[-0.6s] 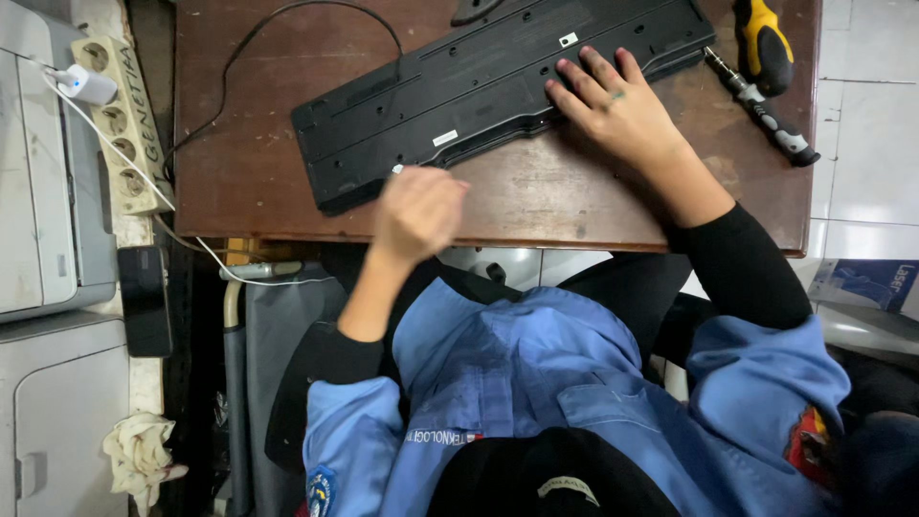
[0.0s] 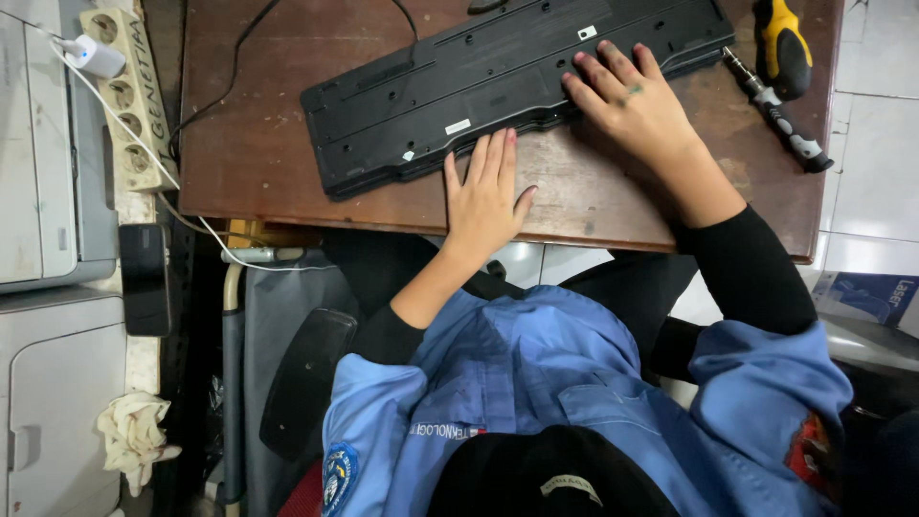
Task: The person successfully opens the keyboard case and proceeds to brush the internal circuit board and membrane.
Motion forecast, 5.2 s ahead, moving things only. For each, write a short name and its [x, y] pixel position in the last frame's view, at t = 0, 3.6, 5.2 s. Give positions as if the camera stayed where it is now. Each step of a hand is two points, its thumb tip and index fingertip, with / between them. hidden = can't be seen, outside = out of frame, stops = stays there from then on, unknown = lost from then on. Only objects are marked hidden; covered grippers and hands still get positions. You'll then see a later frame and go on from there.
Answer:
black keyboard back cover: [517, 86] [480, 13] outside
left hand: [537, 194]/[513, 140] [530, 147]/[498, 89] [530, 149]/[498, 90]
right hand: [591, 99]/[570, 86] outside outside

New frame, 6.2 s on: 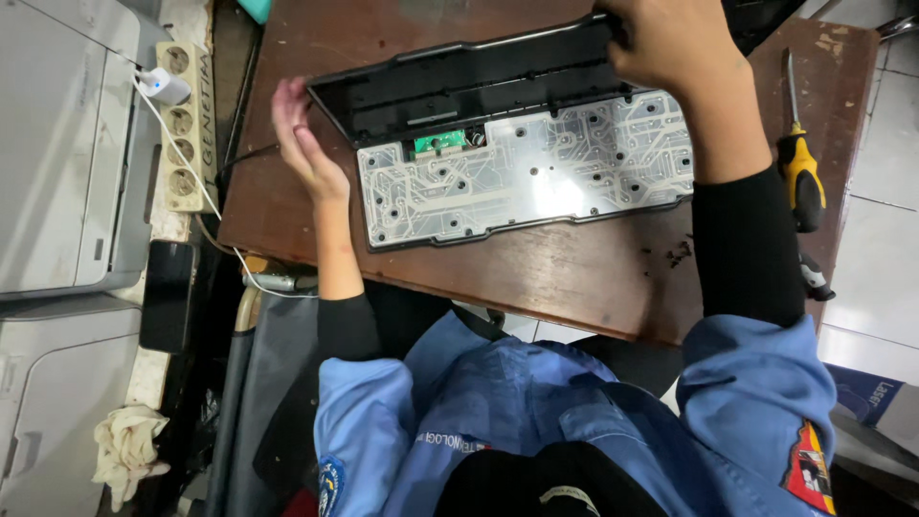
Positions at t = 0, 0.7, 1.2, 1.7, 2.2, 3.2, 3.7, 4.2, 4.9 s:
left hand: [298, 139]/[287, 96] [316, 120]/[322, 107] [322, 125]/[336, 90] [322, 127]/[324, 83] [322, 129]/[323, 83] [321, 126]/[323, 82] stops

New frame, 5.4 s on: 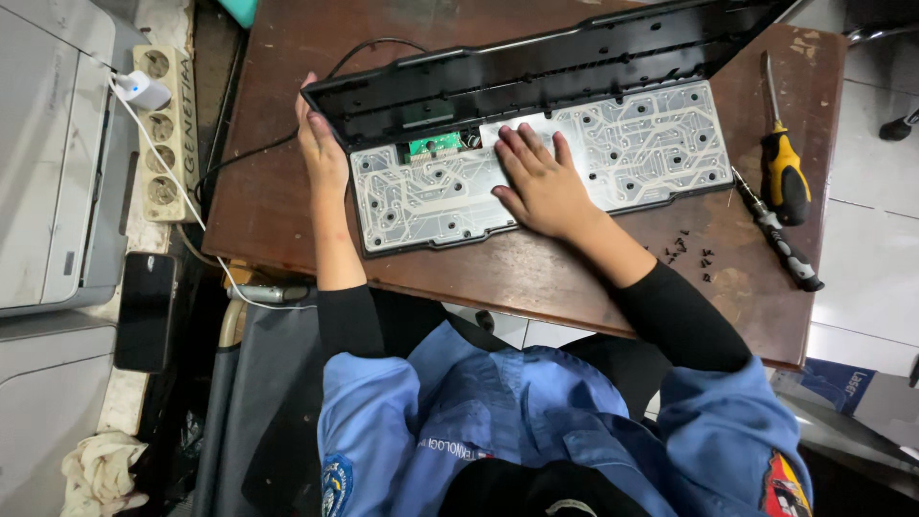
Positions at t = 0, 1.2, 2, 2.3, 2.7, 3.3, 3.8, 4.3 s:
black keyboard back cover: [540, 72] [532, 82] [540, 83] [553, 96] [556, 134] [547, 143] [549, 137] [540, 78]
wide paintbrush with dark handle: hidden hidden hidden [612, 45] [612, 45] [594, 53] [563, 22] hidden
left hand: [310, 122]/[313, 81] [311, 129]/[320, 96] [313, 140]/[316, 103] [320, 156]/[338, 140] [331, 190]/[350, 171] [336, 204]/[354, 174] [335, 189]/[352, 168] [305, 121]/[316, 116]
right hand: [497, 199]/[500, 151] [778, 196]/[792, 187] [789, 202]/[799, 195] [819, 161]/[866, 125] [772, 162]/[795, 72] [612, 69]/[585, 45] [586, 45]/[588, 39] unknown

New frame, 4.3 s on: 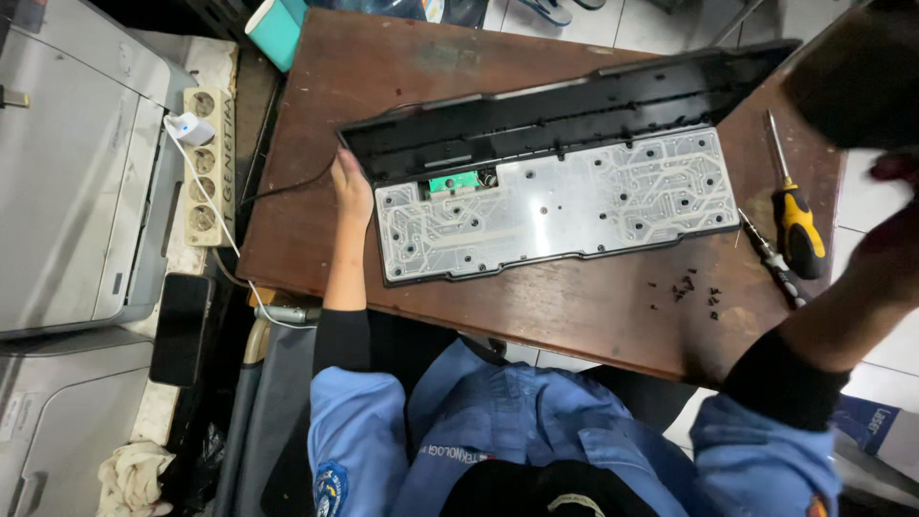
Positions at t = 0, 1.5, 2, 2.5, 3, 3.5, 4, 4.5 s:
black keyboard back cover: [560, 118] [560, 100] [563, 98] [565, 104] [568, 107] [566, 108] [564, 110] [550, 116]
wide paintbrush with dark handle: hidden [529, 141] [452, 157] [471, 179] [452, 207] [445, 217] [568, 177] [598, 172]
left hand: [339, 155]/[348, 150] [345, 138]/[365, 130] [346, 139]/[370, 134] [348, 139]/[374, 136] [348, 137]/[373, 130] [348, 137]/[371, 130] [347, 143]/[362, 138] [335, 145]/[343, 141]

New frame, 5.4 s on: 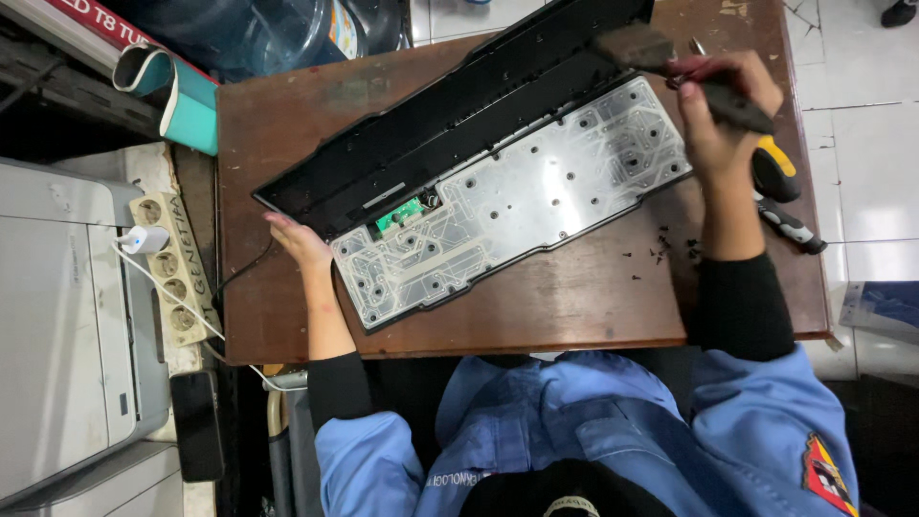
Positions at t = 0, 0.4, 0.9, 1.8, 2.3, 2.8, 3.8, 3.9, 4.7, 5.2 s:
black keyboard back cover: [465, 124] [465, 119] [462, 105] [453, 104] [451, 90] [507, 175] [581, 308] [581, 306] [546, 285] [526, 278]
wide paintbrush with dark handle: [682, 75] [709, 68] [652, 15] [646, 35] outside [801, 116] [628, 344] [625, 358] [604, 342] [584, 331]
left hand: [260, 224]/[263, 215] [260, 221]/[273, 210] [260, 200]/[267, 192] [263, 185]/[290, 172] [247, 195]/[274, 176] [287, 281]/[304, 270] [357, 384]/[377, 359] [351, 406]/[355, 388] [315, 450]/[316, 435] [292, 454]/[303, 429]
right hand: [676, 91]/[687, 88] [700, 75]/[693, 48] [630, 19]/[646, 7] [671, 69]/[658, 48] [836, 67]/[790, 24] [892, 261]/[831, 240] [666, 370]/[677, 350] [670, 399]/[702, 374] [599, 366]/[569, 355] [594, 363]/[560, 339]

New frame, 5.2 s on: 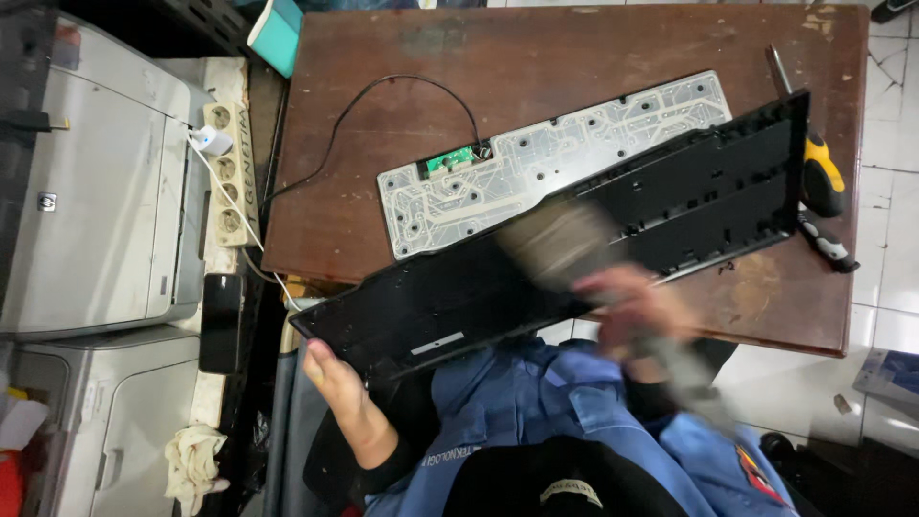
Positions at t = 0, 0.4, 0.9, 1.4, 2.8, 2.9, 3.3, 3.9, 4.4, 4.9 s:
black keyboard back cover: [560, 247] [532, 207] [506, 152] [492, 126] [517, 160] [530, 167] [531, 168] [531, 197] [514, 153] [524, 176]
wide paintbrush with dark handle: [610, 294] [815, 135] [744, 99] [777, 135] [682, 191] [735, 185] [756, 208] [686, 258] [826, 268] [734, 243]
left hand: [312, 354]/[322, 341] [281, 313]/[286, 305] [266, 179]/[290, 175] [250, 214]/[278, 209] [295, 191]/[316, 189] [304, 189]/[329, 190] [313, 184]/[337, 186] [329, 186]/[349, 197] [293, 186]/[316, 188] [330, 178]/[347, 185]
right hand: [614, 324]/[585, 298] [784, 105]/[800, 115] [725, 79]/[738, 93] [743, 162]/[789, 150] [679, 199]/[695, 197] [726, 204]/[753, 206] [764, 219]/[788, 224] [681, 259]/[709, 265] [884, 286]/[884, 292] [745, 259]/[773, 254]

